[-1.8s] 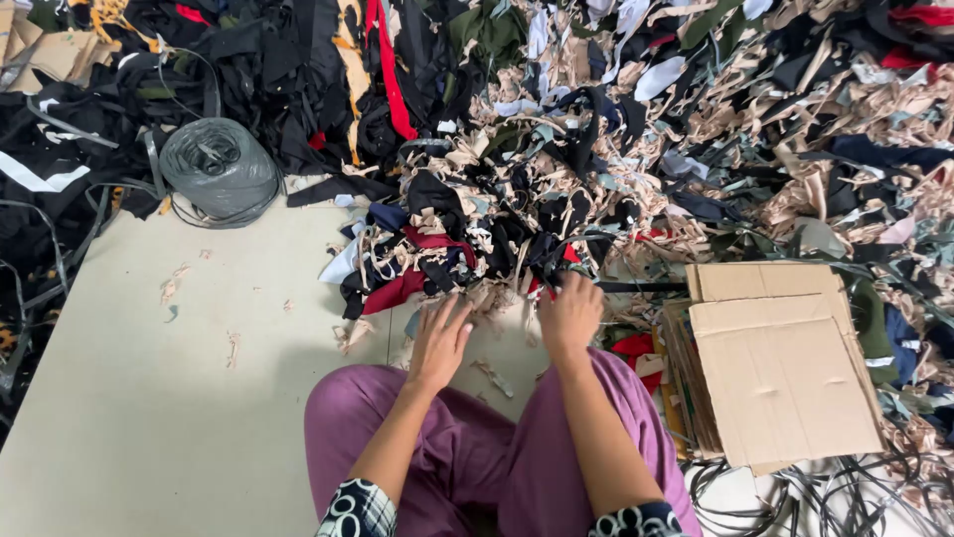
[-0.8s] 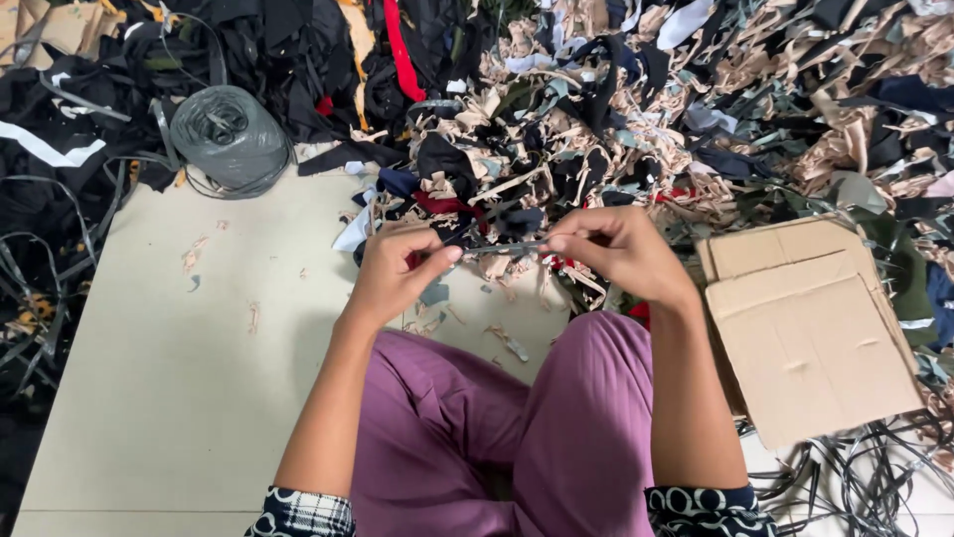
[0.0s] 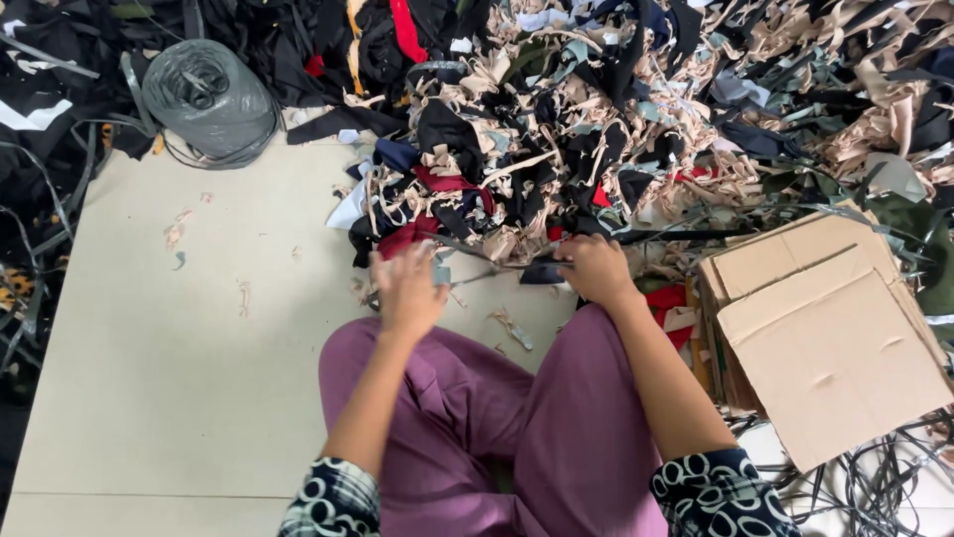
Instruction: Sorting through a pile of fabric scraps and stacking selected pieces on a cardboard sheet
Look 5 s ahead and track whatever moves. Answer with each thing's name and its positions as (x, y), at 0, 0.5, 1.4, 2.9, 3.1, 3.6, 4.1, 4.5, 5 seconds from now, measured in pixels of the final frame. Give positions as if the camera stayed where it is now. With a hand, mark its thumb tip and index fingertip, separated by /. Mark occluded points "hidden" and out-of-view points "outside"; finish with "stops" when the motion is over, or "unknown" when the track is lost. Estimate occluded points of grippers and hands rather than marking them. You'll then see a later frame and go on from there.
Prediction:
dark grey plastic tie strip: (484, 268) (506, 272) (498, 275) (484, 268) (494, 266) (490, 266) (473, 257) stops
left hand: (450, 286)/(434, 249) (495, 289)/(488, 260) (475, 292)/(464, 262) (418, 278)/(414, 253) (431, 290)/(433, 253) (438, 274)/(431, 252) (605, 266)/(606, 226) (867, 387)/(886, 355) (860, 394)/(883, 365)
right hand: (561, 272)/(559, 259) (529, 283)/(526, 250) (550, 282)/(550, 272) (526, 311)/(533, 292) (545, 292)/(547, 270) (546, 285)/(545, 263) (665, 258)/(671, 231) (940, 419)/(950, 405) (918, 417)/(924, 419)

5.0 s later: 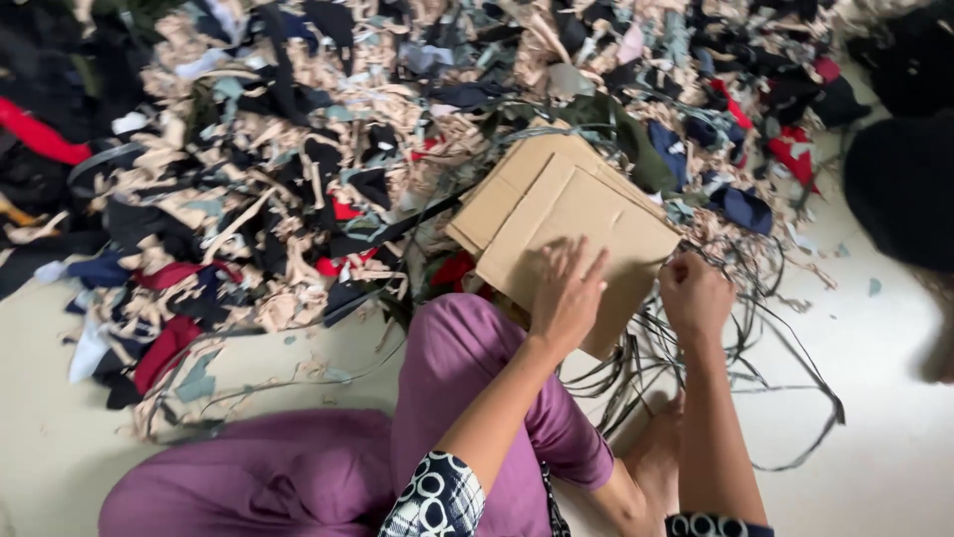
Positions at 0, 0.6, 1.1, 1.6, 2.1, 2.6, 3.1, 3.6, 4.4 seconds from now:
long dark grey plastic tie strip: (678, 261) (395, 266) (307, 356) (312, 329) (327, 318) (309, 323) (373, 410) stops
square brown cardboard sheet: (589, 254) (589, 254) (589, 254) (589, 254) (589, 254) (589, 254) (574, 251) (569, 248) (323, 328)
small white fabric strip: hidden (592, 282) (592, 282) (592, 282) (592, 282) (592, 282) (592, 282) (586, 266) (352, 314)
left hand: (604, 283)/(608, 251) (295, 221)/(297, 216) (237, 247)/(238, 212) (327, 357)/(305, 330) (337, 361)/(322, 335) (329, 347)/(313, 335) (490, 243)/(477, 226) (476, 242)/(475, 214) (249, 391)/(232, 373)
right hand: (669, 270)/(674, 269) (408, 276)/(401, 267) (326, 368)/(328, 367) (306, 268)/(330, 267) (304, 266)/(304, 252) (310, 276)/(309, 265) (599, 251)/(621, 239) (619, 245)/(640, 237) (371, 280)/(370, 263)

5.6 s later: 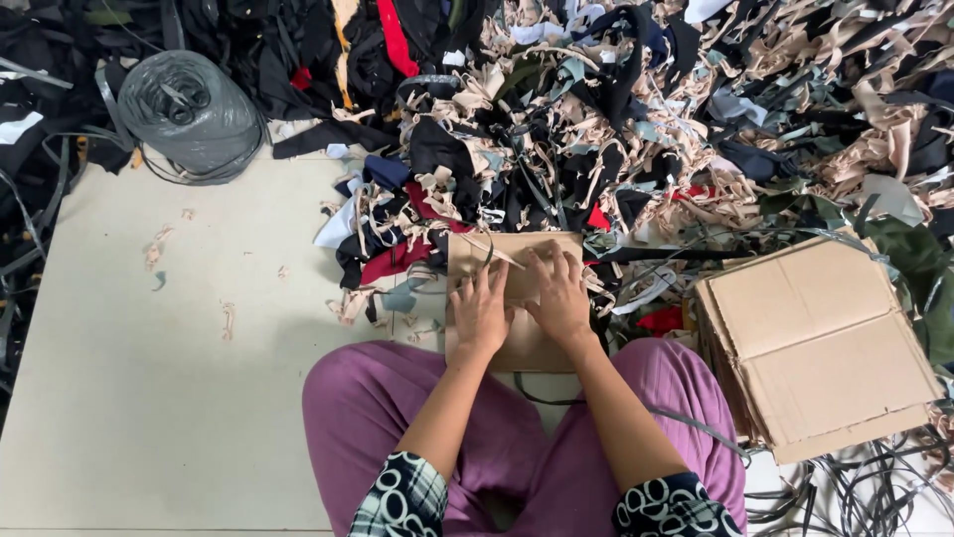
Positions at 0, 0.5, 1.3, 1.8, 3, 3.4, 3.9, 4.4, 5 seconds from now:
curved black fabric piece: (441, 152) (441, 152) (442, 149) (448, 138) (477, 161) (472, 264) (490, 291) (484, 286) (497, 306)
left hand: (514, 313)/(505, 262) (440, 277)/(419, 256) (425, 151)/(409, 131) (422, 119)/(421, 113) (448, 147)/(432, 130) (486, 308)/(477, 311) (506, 353)/(493, 351) (489, 333)/(484, 333) (478, 334)/(464, 323)
right hand: (528, 307)/(531, 254) (494, 207)/(491, 197) (459, 151)/(460, 141) (467, 108)/(464, 97) (487, 141)/(495, 114) (489, 259)/(496, 254) (477, 169)/(481, 174) (479, 203)/(496, 162) (470, 250)/(464, 249)

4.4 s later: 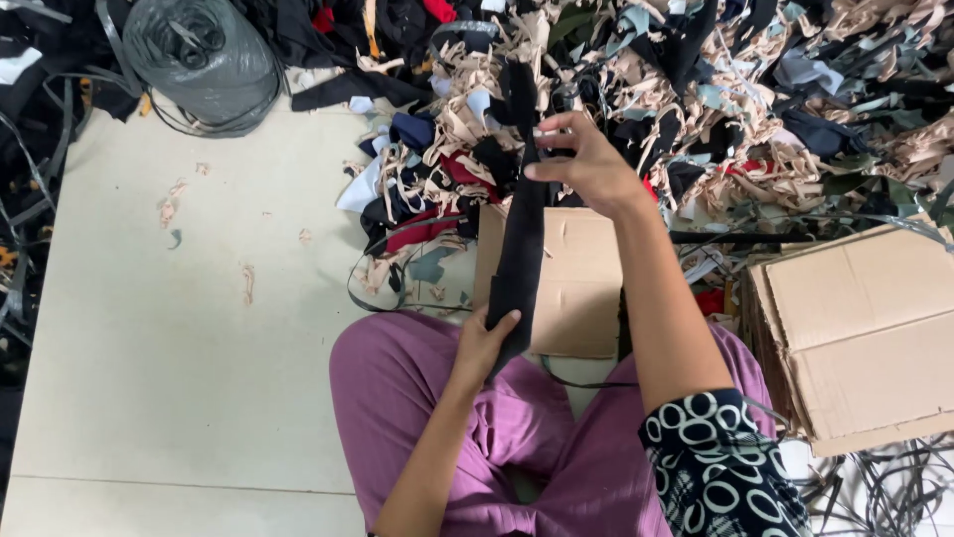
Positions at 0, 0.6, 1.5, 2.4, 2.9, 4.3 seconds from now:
curved black fabric piece: (520, 261) (535, 284) (513, 279) (513, 271) (512, 274) (547, 269)
left hand: (522, 310)/(515, 309) (512, 312)/(497, 299) (487, 338)/(477, 309) (477, 313)/(471, 301) (478, 327)/(479, 324) (570, 162)/(570, 138)
right hand: (526, 172)/(545, 125) (518, 225)/(510, 224) (501, 204)/(506, 193) (492, 353)/(502, 322) (500, 354)/(497, 325) (597, 160)/(607, 149)

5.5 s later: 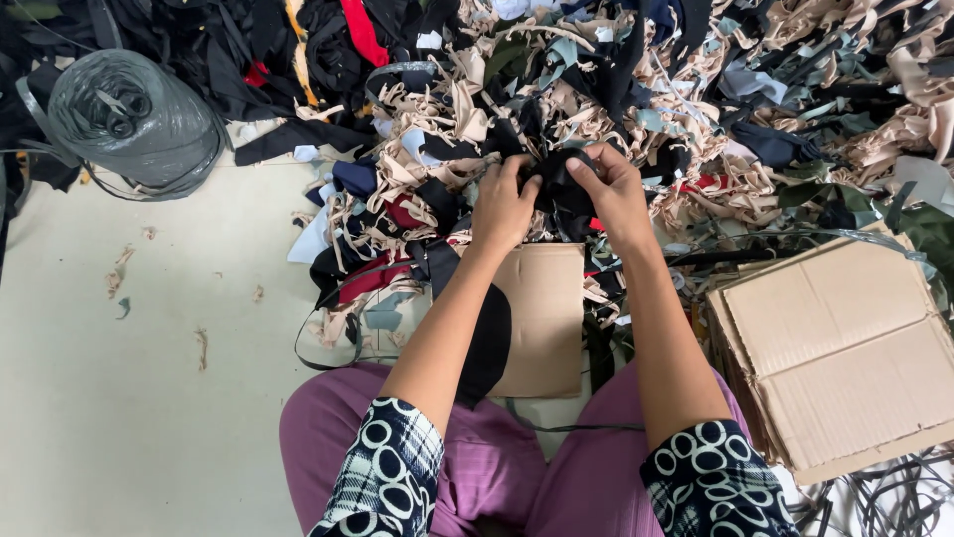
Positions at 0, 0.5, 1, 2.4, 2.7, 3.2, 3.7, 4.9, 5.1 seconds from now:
long black fabric piece: (556, 179) (586, 166) (527, 332) (508, 325) (503, 321) (499, 325) stops
left hand: (536, 175)/(526, 166) (557, 183)/(544, 179) (516, 358)/(502, 359) (499, 274)/(484, 251) (499, 245)/(492, 243) (500, 253)/(502, 235) (491, 250)/(485, 237) (475, 278)/(468, 268) (497, 350)/(492, 315)
right hand: (568, 163)/(569, 164) (613, 155)/(620, 138) (538, 286)/(526, 265) (515, 252)/(527, 242) (522, 242)/(525, 238) (508, 268)/(513, 244) (510, 262)/(521, 239) (504, 260)/(511, 246) (484, 274)/(474, 254)

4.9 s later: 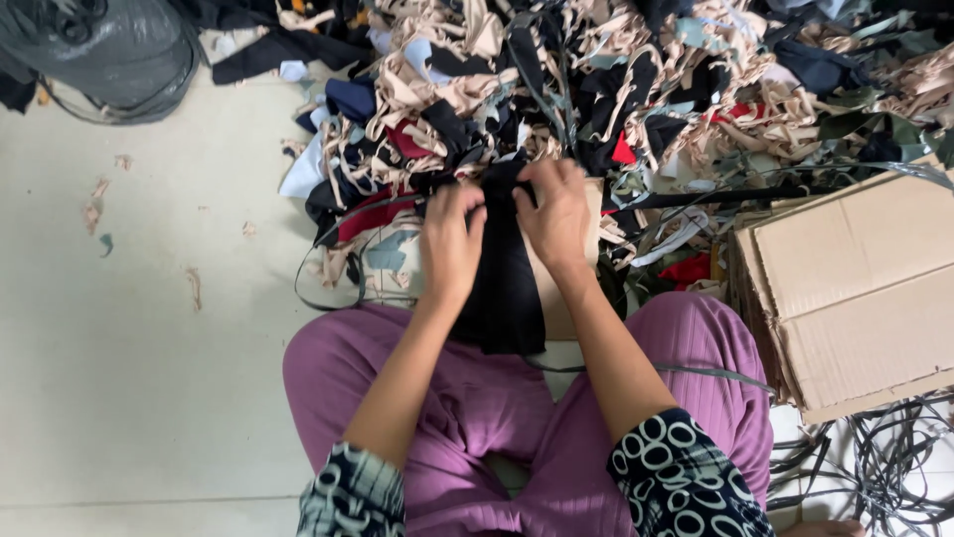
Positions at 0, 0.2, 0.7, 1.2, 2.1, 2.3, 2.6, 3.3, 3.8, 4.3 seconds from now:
long black fabric piece: (508, 265) (511, 271) (508, 272) (503, 266) (510, 278) (524, 300) stops
small black fabric scrap: hidden hidden hidden hidden (601, 100) (601, 100) (616, 89) (630, 62) (600, 87) (621, 103)
left hand: (486, 213)/(478, 201) (507, 291)/(503, 254) (487, 219)/(476, 190) (466, 185)/(468, 168) (508, 192)/(503, 185) (564, 123)/(556, 117) (593, 84)/(582, 80) (624, 43)/(624, 46) (566, 105)/(563, 113) (619, 68)/(601, 95)
right hand: (517, 194)/(526, 178) (495, 210)/(484, 187) (498, 199)/(501, 186) (490, 187)/(491, 176) (520, 191)/(524, 190) (626, 120)/(628, 115) (643, 94)/(652, 88) (674, 79)/(671, 84) (621, 76)/(613, 94) (623, 117)/(623, 116)

